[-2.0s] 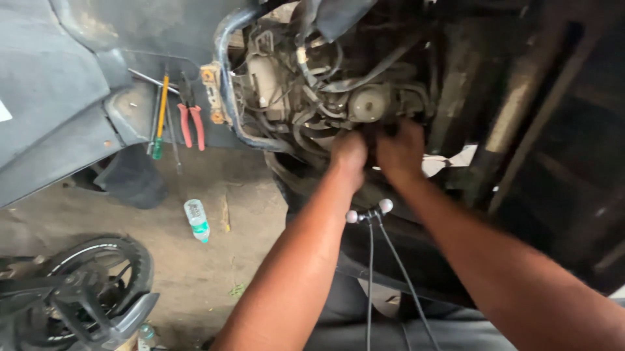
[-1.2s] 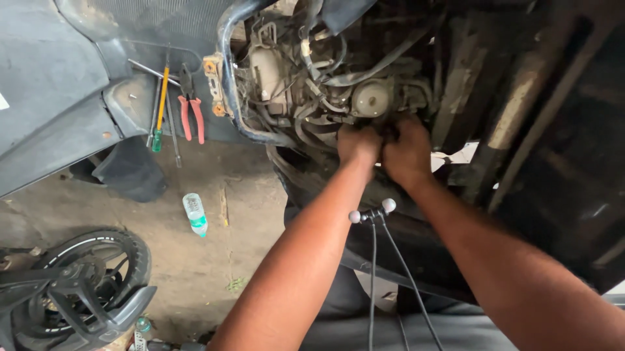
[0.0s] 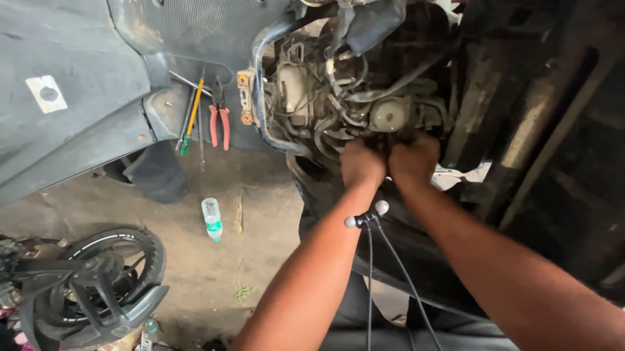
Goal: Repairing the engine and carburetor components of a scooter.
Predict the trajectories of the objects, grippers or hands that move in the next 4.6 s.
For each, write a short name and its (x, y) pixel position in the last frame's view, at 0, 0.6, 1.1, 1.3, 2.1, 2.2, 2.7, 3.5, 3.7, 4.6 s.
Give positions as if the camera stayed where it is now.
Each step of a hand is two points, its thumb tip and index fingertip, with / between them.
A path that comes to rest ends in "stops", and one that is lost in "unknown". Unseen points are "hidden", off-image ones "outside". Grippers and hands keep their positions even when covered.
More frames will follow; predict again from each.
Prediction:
left hand: (379, 139)/(371, 142) (376, 140)/(372, 146) (376, 150)/(374, 151) (373, 153)/(371, 155) (363, 155)/(362, 152) (361, 157)/(360, 154) (312, 152)/(306, 138) (380, 222)/(366, 224) (360, 209)/(359, 206) (326, 159)/(310, 144)
right hand: (394, 138)/(395, 134) (387, 133)/(391, 129) (384, 134)/(393, 130) (380, 135)/(394, 138) (367, 142)/(375, 137) (363, 145)/(368, 142) (349, 191)/(345, 175) (386, 201)/(363, 159) (367, 221)/(347, 186) (355, 194)/(365, 161)

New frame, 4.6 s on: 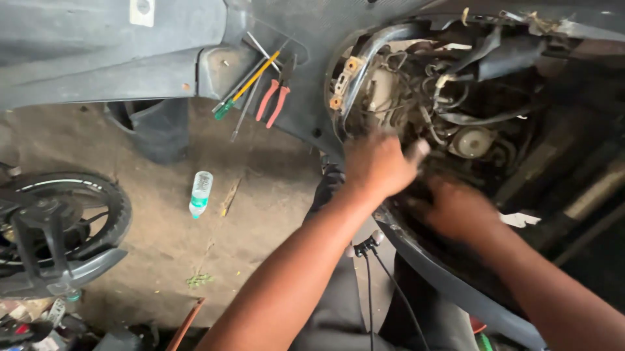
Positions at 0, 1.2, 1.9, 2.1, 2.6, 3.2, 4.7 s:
left hand: (422, 162)/(397, 144) (392, 89)/(396, 82) (415, 102)/(420, 77) (417, 116)/(421, 90) (389, 165)/(386, 132) (397, 155)/(397, 145) (265, 134)/(247, 121)
right hand: (413, 206)/(426, 179) (402, 182)/(412, 146) (404, 177)/(412, 148) (402, 179)/(412, 150) (409, 175)/(419, 141) (412, 186)/(415, 138) (510, 122)/(500, 124)

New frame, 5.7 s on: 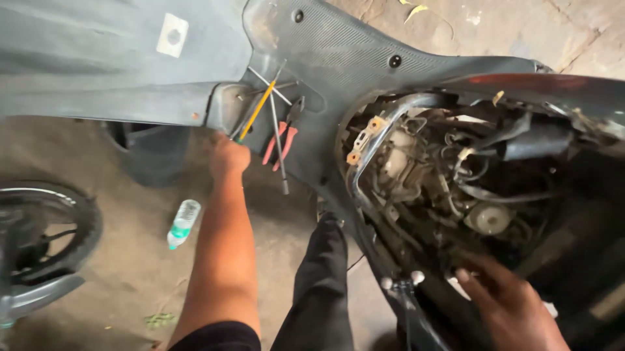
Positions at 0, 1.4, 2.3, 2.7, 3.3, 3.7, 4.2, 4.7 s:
steel T-handle socket wrench: (244, 115) (484, 243) (495, 233) (458, 240) (509, 225) (502, 218) (486, 187) (501, 206)
left hand: (241, 142)/(233, 135) (405, 197)/(399, 182) (547, 242)/(516, 243) (434, 224)/(439, 222) (502, 204)/(493, 187) (497, 202)/(489, 185) (476, 173)/(487, 160) (476, 171)/(489, 162)
right hand: (459, 270)/(464, 259) (514, 266)/(502, 254) (452, 247)/(444, 241) (491, 278)/(481, 247) (511, 231)/(502, 228) (517, 213)/(526, 224) (606, 231)/(610, 242) (521, 311)/(530, 253)

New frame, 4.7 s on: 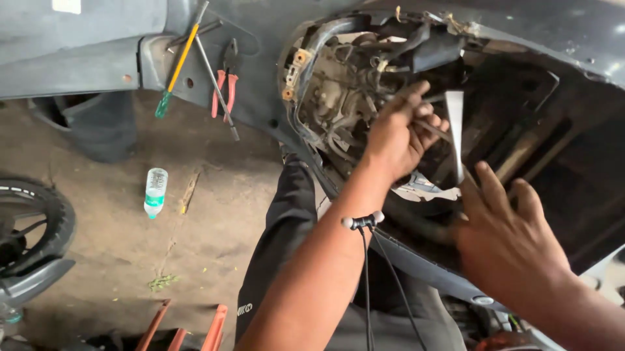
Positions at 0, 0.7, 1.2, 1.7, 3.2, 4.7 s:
steel T-handle socket wrench: (436, 132) (447, 139) (444, 148) (428, 139) (444, 149) (444, 145)
left hand: (415, 99)/(426, 88) (428, 101)/(439, 92) (426, 107)/(438, 97) (418, 103)/(431, 94) stops
right hand: (449, 226)/(461, 172) (500, 194)/(504, 144) (480, 166)/(476, 161) (440, 202)/(455, 147) (511, 203)/(509, 172) (492, 207)/(488, 170)

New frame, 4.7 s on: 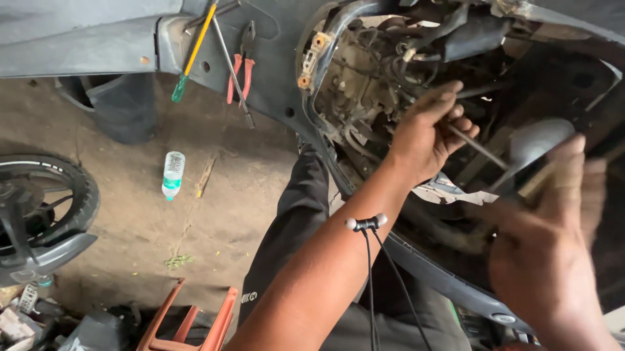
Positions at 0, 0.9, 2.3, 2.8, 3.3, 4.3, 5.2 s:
steel T-handle socket wrench: (471, 142) (500, 150) (427, 154) (428, 145) (418, 152) (434, 164) (425, 169)
left hand: (446, 97)/(456, 85) (401, 102)/(399, 86) (385, 125)/(374, 116) (364, 120)/(367, 96) (393, 118)/(389, 126) (427, 129)/(431, 140) (423, 128)/(428, 134)
right hand: (521, 215)/(521, 174) (554, 175)/(624, 121) (452, 193)/(434, 177) (474, 155)/(479, 139) (441, 161)/(449, 130) (491, 247)/(479, 215) (453, 260)/(443, 225)

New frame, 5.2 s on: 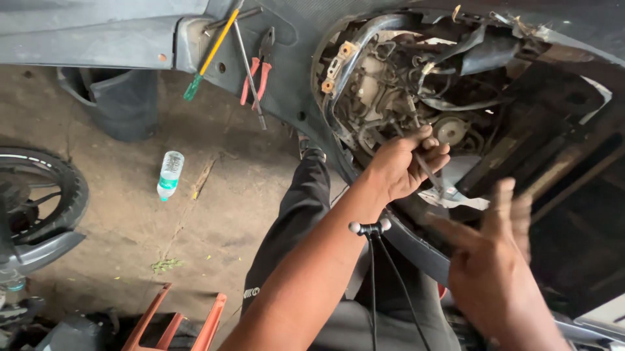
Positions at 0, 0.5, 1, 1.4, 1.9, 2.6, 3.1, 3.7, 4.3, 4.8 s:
steel T-handle socket wrench: (425, 167) (434, 161) (427, 160) (417, 174) (417, 152) (417, 156) (418, 160) (425, 159) (407, 159) (403, 154)
left hand: (424, 128)/(429, 134) (425, 127)/(431, 134) (420, 123)/(423, 137) (414, 125)/(423, 144) (386, 116)/(376, 113) (322, 127)/(300, 119) (307, 121)/(300, 113) (396, 111)/(380, 105) (378, 104)/(378, 111) (374, 106)/(380, 109)
right hand: (456, 249)/(446, 216) (494, 205)/(472, 194) (577, 210)/(548, 194) (424, 157)/(412, 175) (425, 148)/(407, 153) (427, 159)/(394, 159) (429, 162)/(396, 162) (429, 153)/(396, 159) (415, 161)/(397, 165) (406, 151)/(381, 157)

